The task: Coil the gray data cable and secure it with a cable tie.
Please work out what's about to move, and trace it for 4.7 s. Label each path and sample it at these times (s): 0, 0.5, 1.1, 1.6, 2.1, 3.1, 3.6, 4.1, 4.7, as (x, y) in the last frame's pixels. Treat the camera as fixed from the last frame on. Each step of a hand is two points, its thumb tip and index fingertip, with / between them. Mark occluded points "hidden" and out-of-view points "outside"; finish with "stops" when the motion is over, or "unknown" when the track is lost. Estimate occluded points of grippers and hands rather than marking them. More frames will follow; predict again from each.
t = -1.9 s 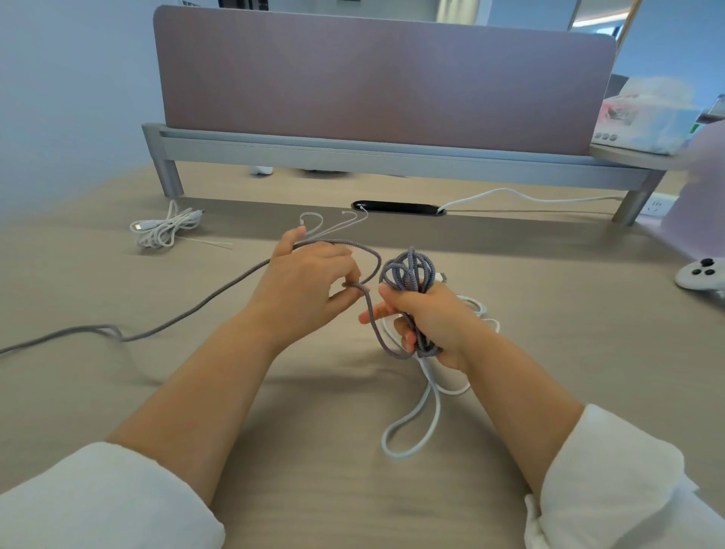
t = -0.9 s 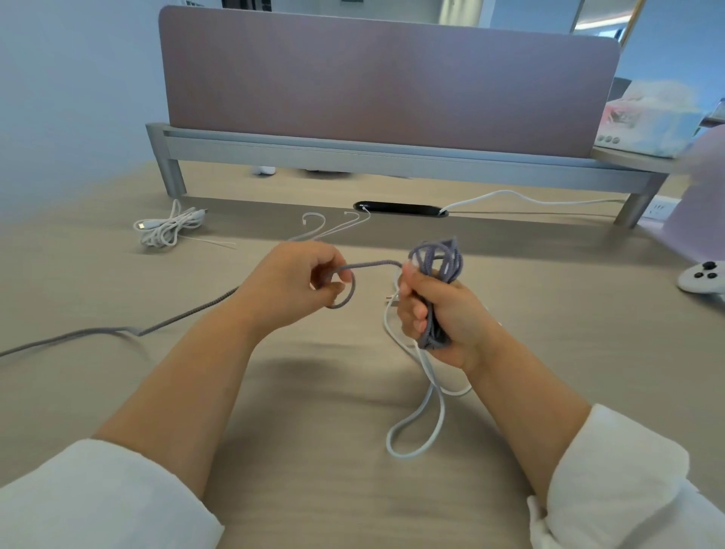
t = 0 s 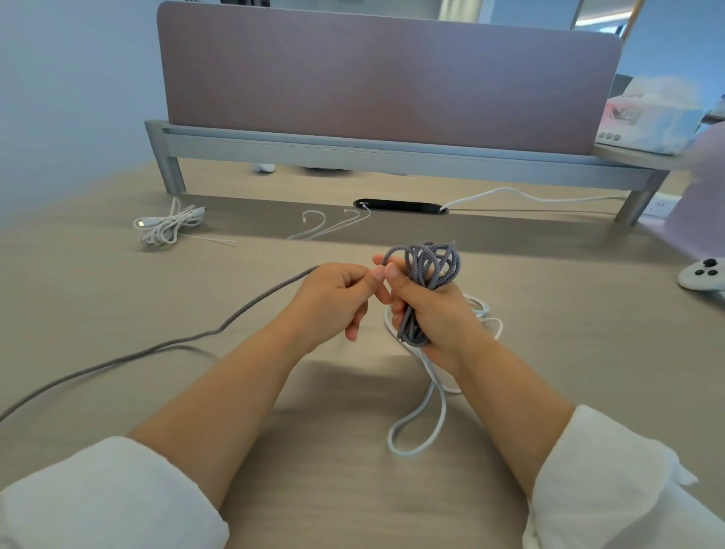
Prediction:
gray braided data cable: (424, 285) (445, 279) (474, 265) (413, 306) (428, 290) (427, 283) (462, 271) (464, 270) (374, 312)
left hand: (383, 262)/(387, 300) (386, 282)/(386, 291) (394, 308)/(358, 318) (375, 309)/(369, 295) (346, 256)/(342, 255) (390, 283)/(388, 304) (391, 343)/(385, 308) (397, 323)/(403, 306) (353, 272)/(360, 284)
right hand: (385, 267)/(374, 265) (410, 254)/(396, 255) (457, 230)/(447, 252) (375, 305)/(369, 324) (385, 279)/(407, 300) (394, 259)/(400, 277) (448, 236)/(436, 260) (455, 234)/(445, 254) (366, 313)/(372, 321)

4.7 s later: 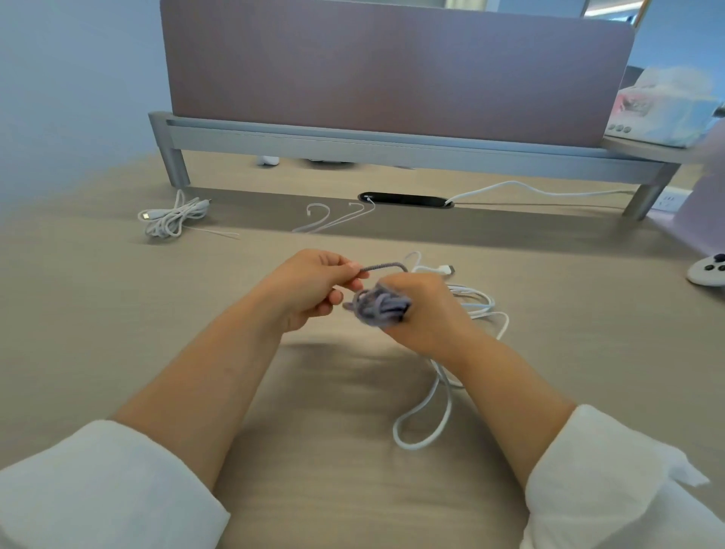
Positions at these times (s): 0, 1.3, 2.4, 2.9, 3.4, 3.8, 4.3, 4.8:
gray braided data cable: (379, 304) (372, 308) (435, 271) (469, 265) (420, 293) (406, 293) (432, 275) (413, 285)
left hand: (359, 265)/(365, 277) (362, 261)/(360, 267) (399, 272)/(394, 276) (390, 307)/(374, 299) (384, 305)/(373, 281) (370, 295)/(360, 282) (362, 256)/(362, 248) (374, 275)/(389, 256)
right hand: (371, 306)/(377, 314) (391, 297)/(384, 291) (409, 269)/(406, 271) (466, 227)/(452, 250) (383, 268)/(395, 291) (361, 292)/(375, 301) (401, 250)/(409, 270) (378, 268)/(378, 276)

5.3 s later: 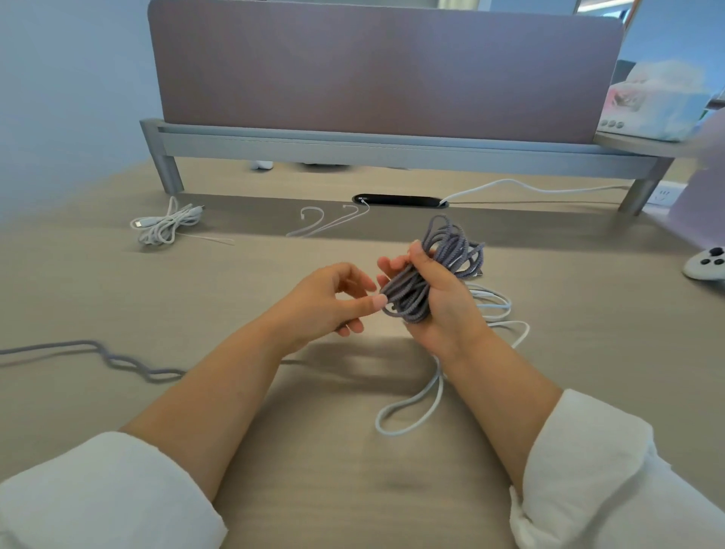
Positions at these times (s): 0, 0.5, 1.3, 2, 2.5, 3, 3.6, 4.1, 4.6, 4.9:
gray braided data cable: (432, 269) (403, 297) (400, 299) (411, 283) (426, 272) (400, 295) (396, 296) (450, 268) (407, 287) (417, 279)
left hand: (384, 299)/(375, 291) (355, 294)/(352, 289) (361, 275)/(341, 267) (375, 288)/(386, 260) (375, 310)/(361, 318) (337, 290)/(340, 278) (357, 267)/(349, 254) (362, 280)/(368, 278) (335, 240)/(336, 249) (363, 266)/(383, 250)
right hand: (407, 245)/(397, 258) (368, 281)/(376, 297) (355, 304)/(371, 313) (376, 272)/(370, 267) (393, 252)/(397, 262) (363, 294)/(372, 298) (358, 291)/(363, 299) (419, 243)/(424, 261) (371, 260)/(378, 286) (377, 258)/(382, 268)

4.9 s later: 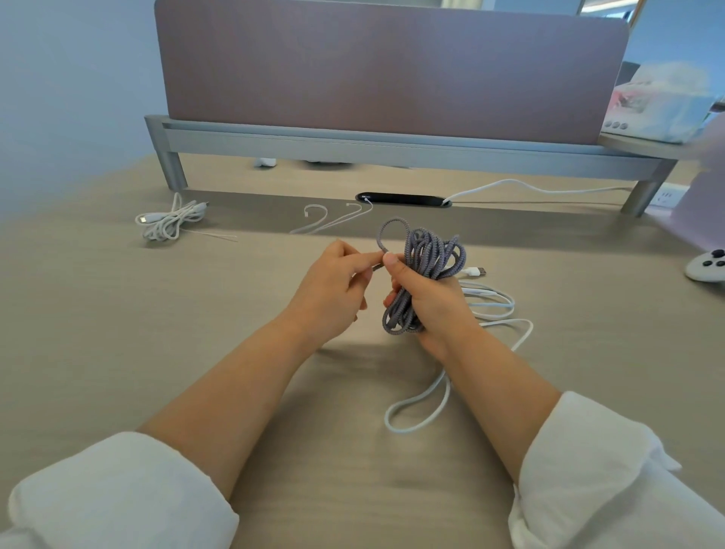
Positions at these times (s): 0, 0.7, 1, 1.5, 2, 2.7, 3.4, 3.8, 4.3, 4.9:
gray braided data cable: (421, 277) (446, 264) (427, 275) (428, 274) (426, 275) (418, 276) (440, 264) (439, 265) (376, 267) (343, 206)
left hand: (367, 263)/(388, 248) (382, 310)/(375, 314) (374, 332)/(369, 332) (362, 334)/(354, 336) (368, 246)/(377, 250) (391, 264)/(368, 269) (428, 304)/(405, 282) (417, 303)/(411, 279) (359, 308)/(367, 266) (330, 215)/(329, 232)
right hand: (382, 256)/(387, 266) (412, 237)/(422, 260) (390, 250)/(405, 272) (385, 266)/(378, 253) (386, 256)/(384, 248) (381, 251)/(378, 253) (410, 247)/(411, 253) (409, 247)/(395, 251) (341, 264)/(324, 264) (314, 197)/(305, 192)

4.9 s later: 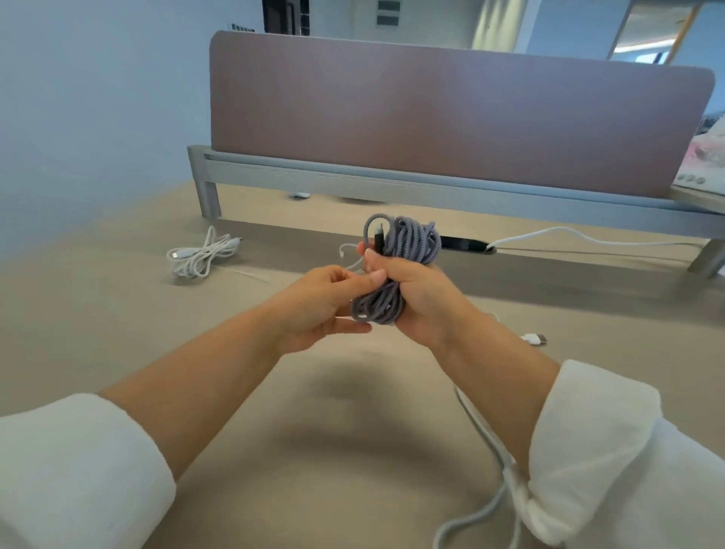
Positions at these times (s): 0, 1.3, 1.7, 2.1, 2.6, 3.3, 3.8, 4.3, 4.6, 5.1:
gray braided data cable: (398, 266) (362, 275) (341, 272) (350, 269) (308, 234) (299, 236) (306, 234) (301, 230) (344, 252) (342, 252)
white cable tie: (350, 251) (350, 251) (350, 251) (350, 251) (350, 251) (325, 263) (343, 252) (338, 237) (328, 206) (319, 260)
left hand: (385, 278)/(379, 294) (355, 297)/(359, 301) (359, 285)/(355, 286) (364, 289)/(369, 281) (325, 245)/(317, 251) (318, 247)/(311, 254) (326, 247)/(315, 254) (322, 243)/(310, 254) (350, 272)/(361, 257) (353, 268)/(347, 271)
right hand: (365, 252)/(356, 247) (341, 256)/(358, 267) (329, 242)/(352, 255) (335, 231)/(352, 247) (342, 219)/(337, 231) (328, 260)/(330, 264) (334, 268)/(347, 264) (337, 238)/(337, 242) (356, 238)/(354, 242) (351, 271)/(361, 279)

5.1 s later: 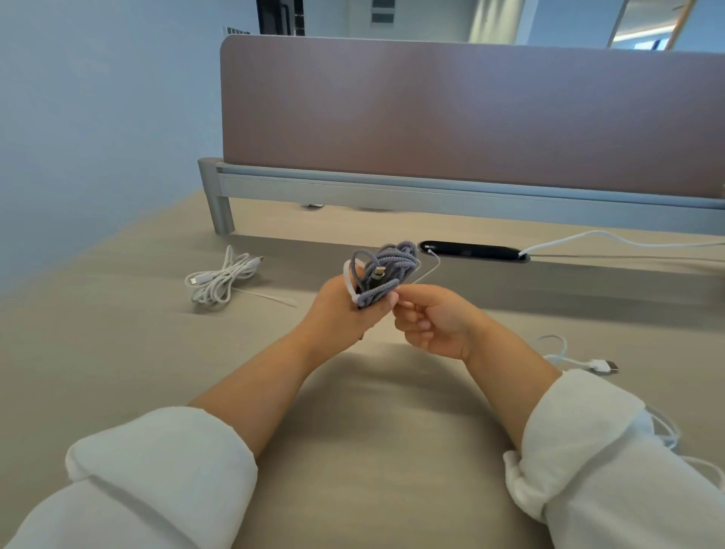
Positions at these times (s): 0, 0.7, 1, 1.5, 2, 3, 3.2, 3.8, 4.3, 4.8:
gray braided data cable: (383, 276) (357, 271) (345, 275) (354, 288) (348, 279) (338, 282) (339, 282) (339, 281) (348, 282) (336, 266)
white cable tie: (350, 281) (348, 292) (339, 307) (358, 318) (357, 302) (374, 320) (373, 320) (372, 321) (359, 305) (365, 298)
left hand: (395, 292)/(391, 299) (344, 281)/(331, 276) (341, 301)/(344, 304) (362, 324)/(356, 315) (374, 299)/(367, 291) (353, 304)/(363, 305) (352, 304)/(366, 303) (354, 305)/(369, 296) (368, 300)/(358, 303) (333, 273)/(331, 282)
right hand: (390, 294)/(404, 305) (353, 281)/(358, 291) (353, 307)/(359, 309) (369, 310)/(375, 312) (374, 298)/(379, 299) (374, 314)/(370, 303) (372, 316)/(372, 311) (372, 315)/(367, 307) (372, 310)/(371, 301) (384, 277)/(388, 278)

